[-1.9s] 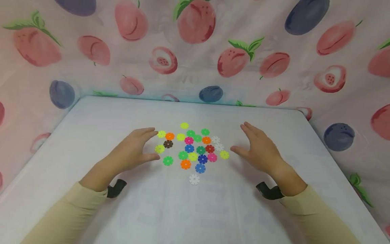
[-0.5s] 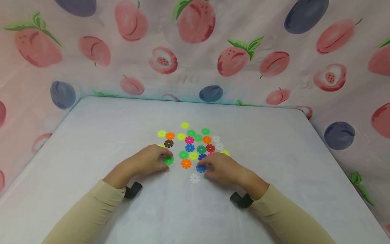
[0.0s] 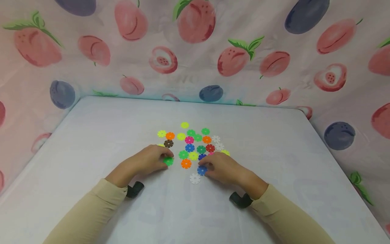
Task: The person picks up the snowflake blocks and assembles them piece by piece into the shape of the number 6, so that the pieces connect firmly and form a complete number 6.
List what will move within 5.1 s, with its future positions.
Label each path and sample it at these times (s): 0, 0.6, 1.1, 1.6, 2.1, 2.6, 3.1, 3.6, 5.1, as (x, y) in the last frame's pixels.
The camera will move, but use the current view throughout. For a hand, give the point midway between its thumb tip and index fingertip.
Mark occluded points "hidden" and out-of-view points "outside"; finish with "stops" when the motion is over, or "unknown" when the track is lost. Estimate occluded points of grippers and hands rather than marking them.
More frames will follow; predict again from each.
green snowflake block: (169, 161) (168, 162) (168, 161) (168, 160) (177, 157) (185, 157) (188, 158) (189, 159) (189, 163)
blue snowflake block: (202, 170) (202, 171) (203, 171) (207, 169) (206, 158) (202, 156) (200, 157) (200, 157) (197, 162)
left hand: (171, 162) (171, 161) (171, 162) (171, 161) (180, 157) (186, 157) (189, 160) (191, 159) (191, 163)
right hand: (202, 170) (201, 170) (201, 169) (206, 171) (204, 161) (202, 159) (201, 159) (200, 159) (198, 164)

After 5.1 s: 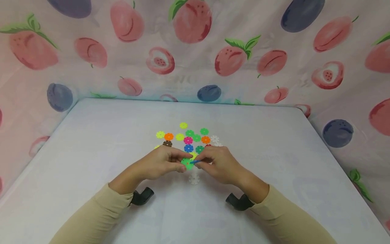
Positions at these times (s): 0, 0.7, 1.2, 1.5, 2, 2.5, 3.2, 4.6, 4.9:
green snowflake block: (188, 163) (180, 158) (176, 157) (177, 157) (176, 158) (178, 159) (180, 159) (180, 163) (180, 164)
blue snowflake block: (196, 162) (188, 156) (185, 155) (185, 155) (185, 156) (186, 157) stops
white snowflake block: (194, 179) (194, 179) (194, 179) (193, 179) (197, 179) (202, 157) (197, 158) (194, 155) (195, 155)
left hand: (189, 164) (183, 159) (180, 158) (180, 158) (179, 158) (181, 159) (182, 160) stops
right hand: (196, 164) (199, 166) (194, 178) (193, 179) (195, 180) (201, 159) (198, 156) stops

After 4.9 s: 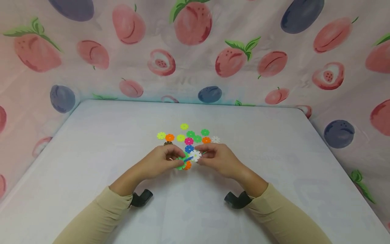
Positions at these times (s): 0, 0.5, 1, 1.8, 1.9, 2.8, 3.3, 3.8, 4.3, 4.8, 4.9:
green snowflake block: (181, 165) (180, 167) (176, 158) (169, 156) (169, 157) (171, 159) (172, 160) (172, 160) (174, 160) (175, 166) (175, 167)
blue snowflake block: (188, 159) (188, 159) (185, 158) (176, 156) (176, 156) (178, 158) (178, 159) (179, 158) (180, 158) stops
white snowflake block: (196, 156) (194, 156) (192, 155) (183, 152) (183, 153) (184, 155) (184, 156) (185, 156) (187, 155) stops
left hand: (185, 161) (188, 160) (191, 155) (185, 152) (185, 153) (186, 156) (186, 157) (187, 157) stops
right hand: (197, 155) (195, 156) (194, 155) (205, 154) (206, 156) (204, 161) (204, 160) (203, 160) (200, 157) stops

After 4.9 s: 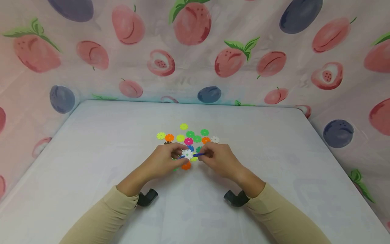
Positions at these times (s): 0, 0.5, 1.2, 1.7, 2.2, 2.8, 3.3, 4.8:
green snowflake block: (175, 167) (176, 168) (177, 171) (178, 174) (177, 174) (174, 173) stops
white snowflake block: (188, 155) (189, 154) (189, 155) (188, 158) (185, 158) (180, 156) stops
dark blue snowflake block: (199, 155) (198, 156) (196, 156) (195, 155) (192, 155) (188, 151) stops
pink snowflake block: (211, 156) (211, 156) (211, 156) (211, 156) (211, 156) (211, 156) (211, 156) (206, 163)
right hand: (200, 158) (199, 158) (196, 158) (197, 156) (196, 156) (205, 152) (212, 156) (205, 162)

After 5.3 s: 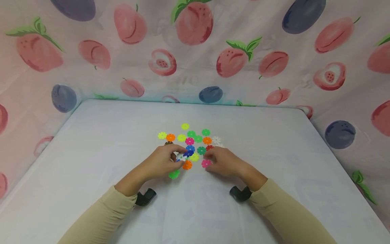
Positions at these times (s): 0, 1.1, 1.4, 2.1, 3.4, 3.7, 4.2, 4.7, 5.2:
pink snowflake block: (206, 163) (207, 165) (208, 165) (202, 157) (198, 158) (197, 159) (190, 154) stops
left hand: (187, 158) (188, 159) (187, 159) (188, 159) (190, 160) (191, 161) (183, 157) (186, 150) (190, 151)
right hand: (205, 163) (206, 166) (207, 166) (204, 154) (198, 155) (197, 154) (220, 146) (227, 151) (225, 153)

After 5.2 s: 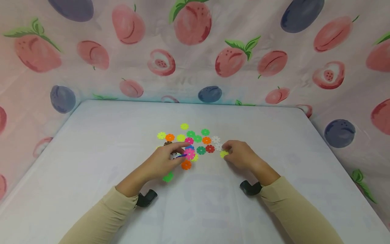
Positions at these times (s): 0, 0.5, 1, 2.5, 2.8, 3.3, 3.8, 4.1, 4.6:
green snowflake block: (168, 177) (167, 178) (170, 180) (176, 184) (175, 185) (177, 188) (182, 191) stops
white snowflake block: (176, 156) (175, 157) (176, 156) hidden hidden hidden (177, 175) stops
pink snowflake block: (190, 154) (188, 154) (188, 153) (190, 154) (190, 156) (188, 158) (182, 158) stops
yellow snowflake block: (224, 155) (225, 156) (210, 153) (199, 153) (197, 155) (195, 156) (189, 154) stops
right hand: (225, 152) (223, 155) (211, 155) (200, 156) (199, 157) (199, 157) (209, 151) (219, 150) (221, 149)

